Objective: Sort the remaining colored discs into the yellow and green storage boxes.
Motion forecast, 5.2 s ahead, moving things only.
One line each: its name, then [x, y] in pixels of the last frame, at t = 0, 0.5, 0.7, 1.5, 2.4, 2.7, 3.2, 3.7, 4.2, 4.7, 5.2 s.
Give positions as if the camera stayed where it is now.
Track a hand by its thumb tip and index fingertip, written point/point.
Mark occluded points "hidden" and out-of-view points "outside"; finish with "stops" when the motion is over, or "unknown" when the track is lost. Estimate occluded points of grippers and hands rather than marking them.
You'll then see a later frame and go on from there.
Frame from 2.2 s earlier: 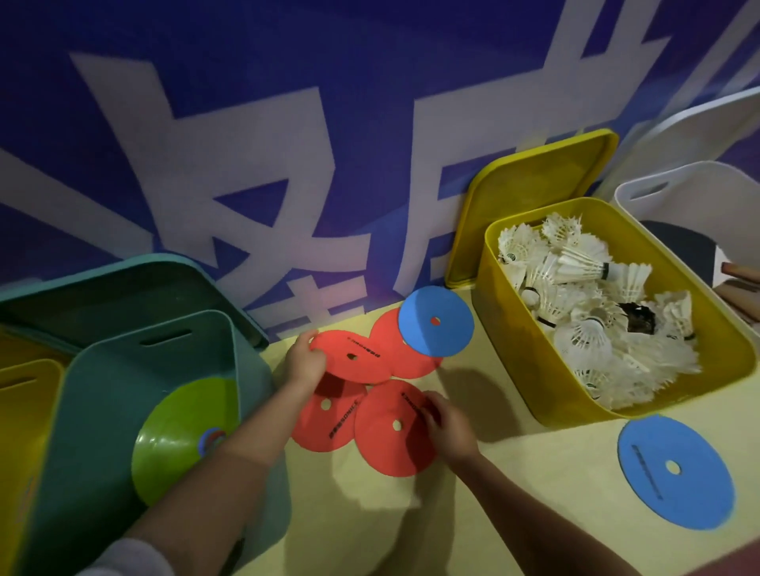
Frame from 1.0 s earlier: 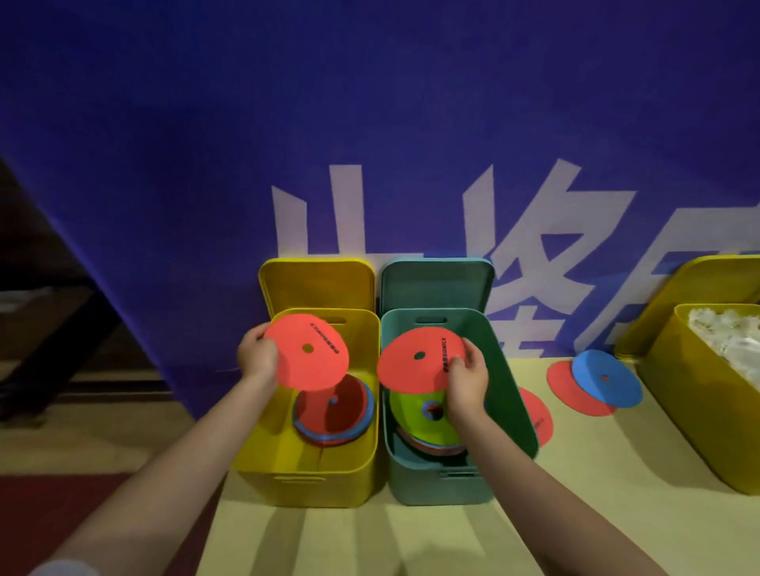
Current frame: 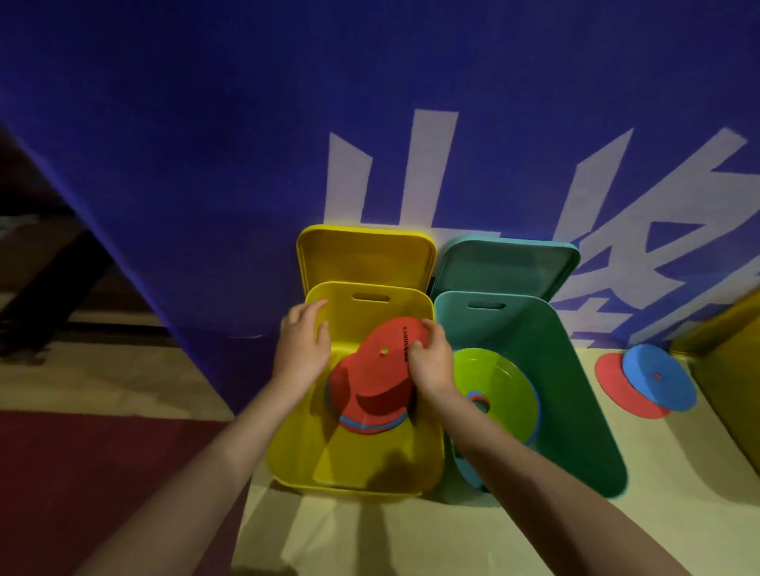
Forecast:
red flat disc: [386, 354] [367, 385] [360, 386] [388, 393] stops
red flat disc: [583, 416] [583, 416] [583, 416] [583, 416] [583, 416] [583, 416] [576, 412] [584, 420] [662, 411] [567, 350] [366, 369]
blue flat disc: outside outside outside outside outside outside outside [702, 507] [730, 465] [659, 373] [493, 379]
left hand: [322, 324]/[322, 301] [296, 336]/[293, 313] [298, 338]/[297, 318] [629, 399]/[644, 375] [627, 475]/[608, 452] [607, 450]/[593, 433] [570, 413]/[548, 398] [573, 415]/[540, 392] [646, 387]/[627, 360] [549, 332]/[525, 302] [345, 353]/[329, 331]
right hand: [417, 343]/[423, 320] [380, 385]/[396, 380] [382, 381]/[395, 375] [687, 414]/[682, 395] outside outside outside [746, 506]/[735, 487] outside/[758, 440] [684, 368]/[686, 338] [527, 379]/[535, 355]

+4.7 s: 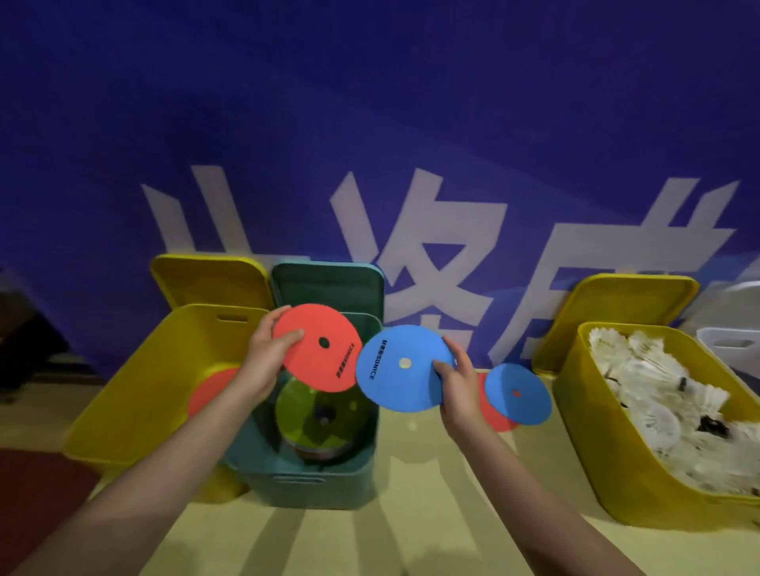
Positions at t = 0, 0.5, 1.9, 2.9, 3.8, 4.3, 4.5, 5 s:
red flat disc: [322, 346] [190, 371] [201, 397] stops
red flat disc: [490, 406] [490, 406] [490, 406] [490, 406] [479, 402] [477, 424] [465, 411] [372, 344]
blue flat disc: [405, 366] [266, 375] [211, 383] [216, 398] stops
blue flat disc: [518, 394] [518, 394] [518, 394] [518, 394] [508, 395] [513, 427] [518, 435] [450, 385]
left hand: [302, 329]/[291, 306] [163, 355]/[158, 339] [131, 353]/[140, 328] [437, 371]/[448, 364] [470, 402]/[465, 372] [454, 415]/[459, 398] [444, 396]/[457, 377] [344, 321]/[351, 302]
right hand: [435, 362]/[441, 337] [312, 377]/[329, 358] [225, 381]/[246, 366] [499, 429]/[495, 420] [512, 400]/[546, 396] [546, 453]/[550, 442] [548, 453]/[554, 434] [485, 405]/[493, 383]

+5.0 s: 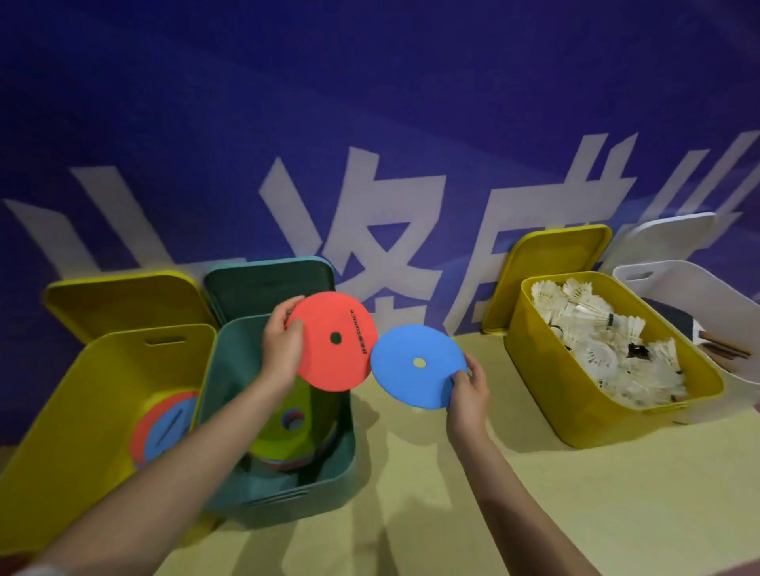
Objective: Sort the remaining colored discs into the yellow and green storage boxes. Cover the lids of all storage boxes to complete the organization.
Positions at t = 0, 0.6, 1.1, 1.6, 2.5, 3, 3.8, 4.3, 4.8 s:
red flat disc: [335, 340] [93, 409] [168, 433] [165, 445] [165, 445] [165, 445] [165, 445] [165, 445] hidden
blue flat disc: [419, 365] [248, 400] [245, 408] [251, 389] [166, 428] [156, 433] [156, 433] [156, 433] hidden
yellow box lid: [128, 302] [128, 302] [128, 302] [128, 302] [128, 302] [128, 302] [102, 280] [80, 312] [123, 417]
left hand: [299, 322]/[304, 299] [55, 398]/[59, 375] [134, 443]/[145, 426] [101, 402]/[101, 372] [42, 400]/[63, 386] [52, 386]/[46, 367] outside outside outside
right hand: [455, 376]/[459, 354] [287, 405]/[299, 375] [282, 408]/[291, 377] [290, 396]/[304, 370] [173, 423]/[216, 398] [163, 294]/[185, 269] [128, 215]/[130, 236] [104, 262]/[122, 269] [126, 485]/[147, 433]

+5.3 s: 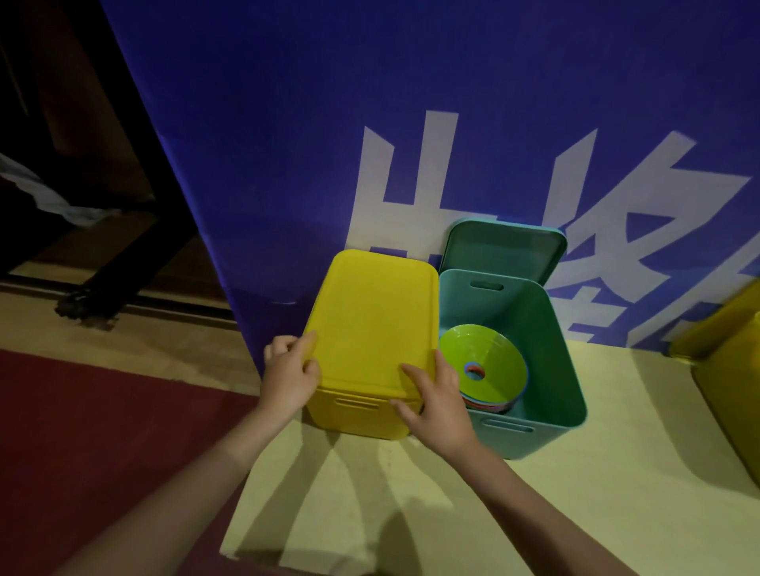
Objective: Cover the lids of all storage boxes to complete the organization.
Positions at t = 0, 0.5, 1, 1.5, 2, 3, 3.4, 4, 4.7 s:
teal green box lid: [503, 251] [503, 251] [503, 251] [503, 251] [503, 251] [503, 251] [503, 251] [503, 251] [526, 240]
left hand: [314, 359]/[312, 331] [308, 361]/[308, 341] [310, 342]/[307, 326] [297, 355]/[289, 330] [300, 349]/[302, 324] [332, 272]/[335, 255] [352, 267]/[342, 253] [455, 226]/[444, 209] [489, 199]/[490, 195]
right hand: [393, 396]/[402, 363] [391, 394]/[410, 349] [398, 378]/[413, 347] [417, 372]/[436, 341] [422, 377]/[424, 347] [417, 287]/[422, 271] [417, 288]/[421, 273] [557, 247]/[570, 228] [584, 219]/[577, 212]

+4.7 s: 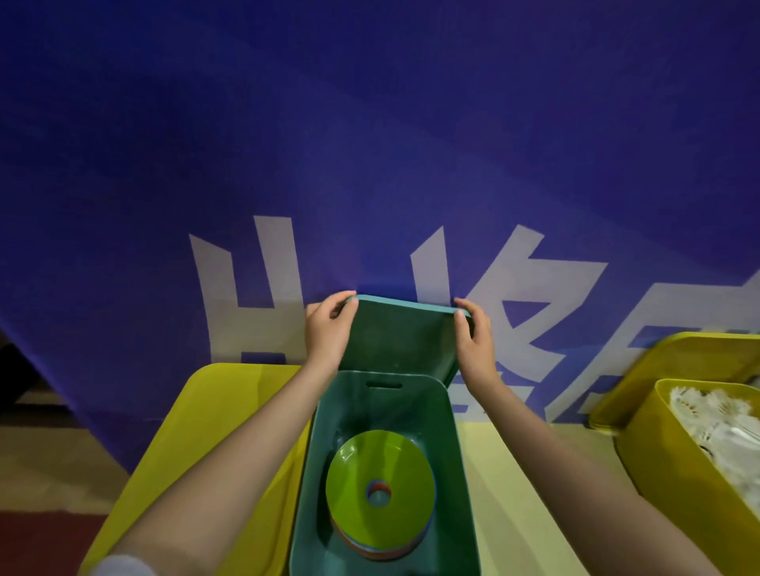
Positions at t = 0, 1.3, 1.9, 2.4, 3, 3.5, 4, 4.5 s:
teal green box lid: [401, 338] [388, 478] [387, 484] [390, 483] [402, 472] [402, 467] [403, 475] [402, 482]
left hand: [353, 297]/[355, 292] [311, 526]/[305, 479] outside/[318, 524] outside/[301, 548] [344, 538]/[323, 498] [340, 451]/[336, 420] [342, 376]/[344, 364] [339, 375]/[345, 366]
right hand: [459, 311]/[453, 302] [466, 556]/[485, 519] [464, 569]/[479, 528] [457, 517]/[460, 497] [478, 488]/[466, 479] [465, 461]/[464, 435] [445, 378]/[441, 368] [441, 372]/[437, 365]

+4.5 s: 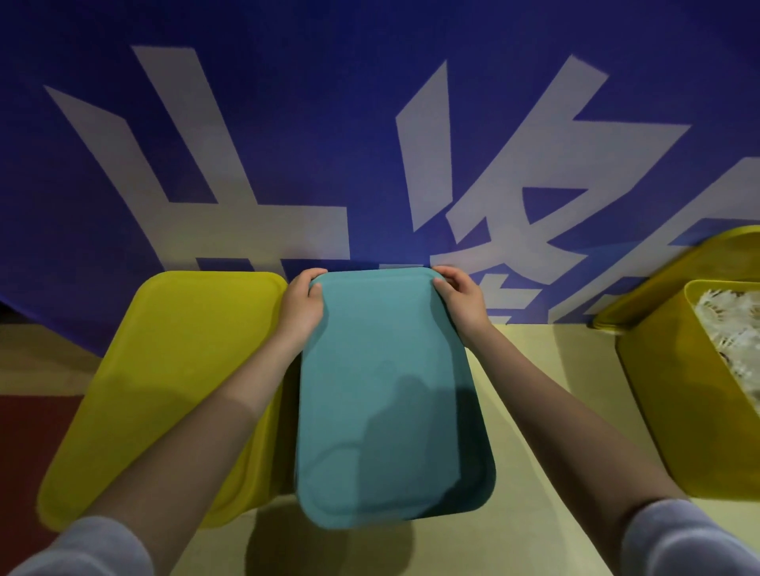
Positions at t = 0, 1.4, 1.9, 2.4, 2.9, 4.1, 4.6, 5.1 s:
teal green box lid: [388, 390] [390, 407] [386, 406] [390, 410] [394, 418] [392, 427] stops
left hand: [316, 282]/[324, 271] [324, 289]/[335, 279] [326, 286]/[339, 280] [324, 314]/[311, 293] [327, 411]/[321, 376] [313, 497]/[298, 454] [319, 492]/[302, 443] [422, 520]/[433, 467]
right hand: [436, 277]/[431, 269] [438, 283]/[426, 280] [437, 285]/[429, 276] [445, 302]/[444, 282] [466, 408]/[471, 371] [485, 474]/[483, 437] [484, 474]/[489, 434] [491, 518]/[486, 514]

